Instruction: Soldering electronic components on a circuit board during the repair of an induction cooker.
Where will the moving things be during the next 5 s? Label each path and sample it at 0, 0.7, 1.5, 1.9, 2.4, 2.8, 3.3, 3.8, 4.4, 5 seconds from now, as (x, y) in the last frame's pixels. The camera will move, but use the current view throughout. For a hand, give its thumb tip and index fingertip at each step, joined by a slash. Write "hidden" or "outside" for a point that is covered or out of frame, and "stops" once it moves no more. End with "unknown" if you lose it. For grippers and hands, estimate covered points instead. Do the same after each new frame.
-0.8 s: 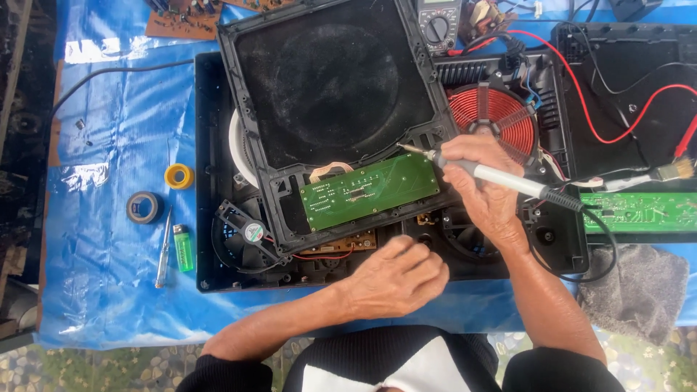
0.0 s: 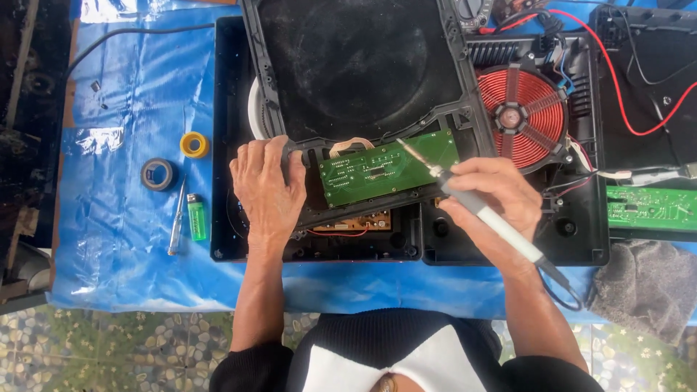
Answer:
white and grey soldering iron: (479, 209) (415, 207) (394, 227) stops
left hand: (293, 153)/(288, 139) (295, 170)/(313, 161) (280, 160)/(279, 161) (302, 162)/(300, 162) (310, 171)/(311, 168) stops
right hand: (440, 196)/(451, 179) (375, 204)/(376, 184) (372, 220)/(374, 209) (370, 223)/(371, 208) (371, 223)/(370, 209) (374, 224)/(371, 210) stops

